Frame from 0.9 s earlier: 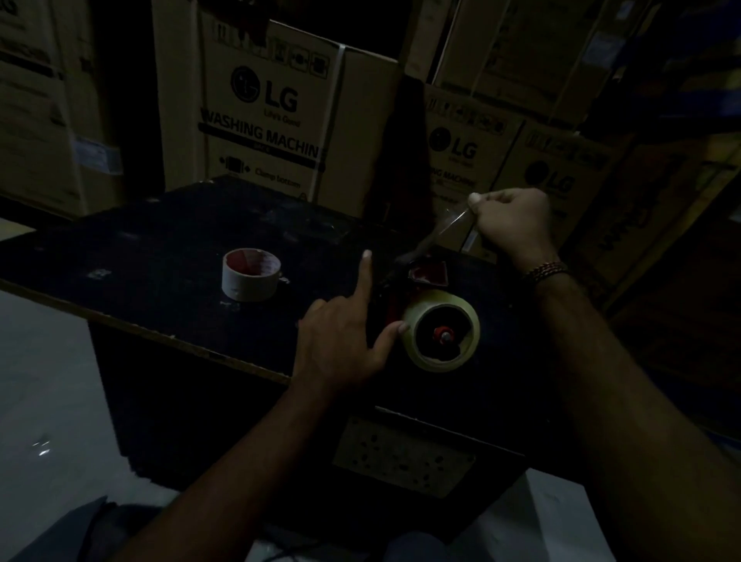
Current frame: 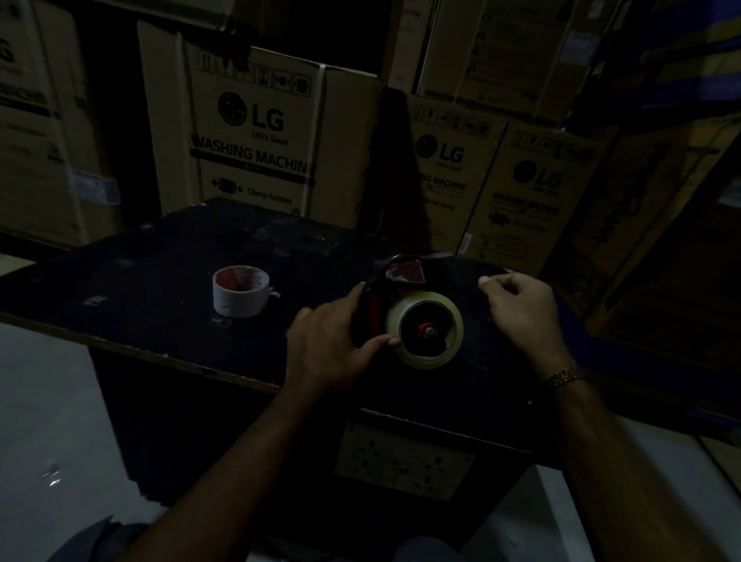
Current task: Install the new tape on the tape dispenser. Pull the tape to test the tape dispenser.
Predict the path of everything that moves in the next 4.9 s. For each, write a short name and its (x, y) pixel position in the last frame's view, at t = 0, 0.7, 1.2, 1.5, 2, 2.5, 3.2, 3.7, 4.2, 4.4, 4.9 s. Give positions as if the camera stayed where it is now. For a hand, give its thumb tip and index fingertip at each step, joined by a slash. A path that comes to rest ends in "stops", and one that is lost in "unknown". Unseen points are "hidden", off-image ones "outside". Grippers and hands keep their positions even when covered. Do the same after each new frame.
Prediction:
red-handled tape dispenser with clear tape roll: (410, 320) (452, 317) (519, 437) (515, 448) (553, 487) (530, 533) (523, 544) (507, 547) (517, 555) (510, 558) outside
left hand: (400, 332)/(360, 277) (458, 322)/(424, 335) (509, 456)/(431, 421) (517, 479)/(428, 443) (456, 378)/(441, 412) (474, 397)/(465, 399) (484, 390)/(470, 393) (485, 403)/(466, 402) (482, 406)/(462, 406) stops
right hand: (484, 276)/(478, 287) (535, 362)/(485, 359) (496, 483)/(459, 466) (505, 500)/(471, 480) (532, 527)/(498, 506) outside outside outside outside outside outside

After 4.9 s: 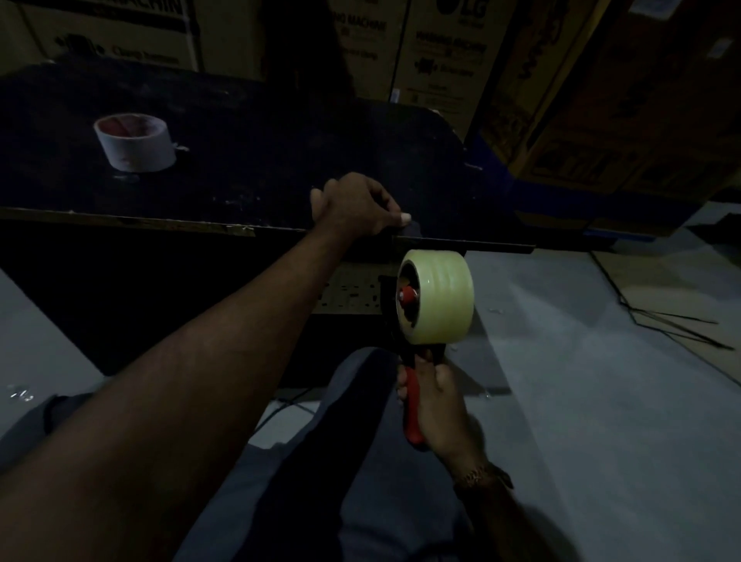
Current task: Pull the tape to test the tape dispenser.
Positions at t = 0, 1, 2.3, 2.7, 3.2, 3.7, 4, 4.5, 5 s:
red-handled tape dispenser with clear tape roll: (428, 322) (437, 309) (437, 320) (437, 324) (449, 231) (385, 150) (369, 138) (359, 137) (358, 136)
left hand: (408, 213)/(387, 218) (409, 211)/(391, 215) (409, 213)/(388, 215) (406, 208)/(388, 212) (349, 167)/(344, 146) (297, 122)/(277, 85) (301, 124)/(284, 86) (295, 132)/(283, 114) (304, 139)/(291, 118)
right hand: (416, 347)/(399, 380) (436, 332)/(417, 367) (442, 344)/(429, 379) (443, 349)/(429, 385) (454, 263)/(422, 295) (398, 154)/(364, 205) (383, 137)/(361, 178) (349, 142)/(347, 165) (358, 139)/(384, 144)

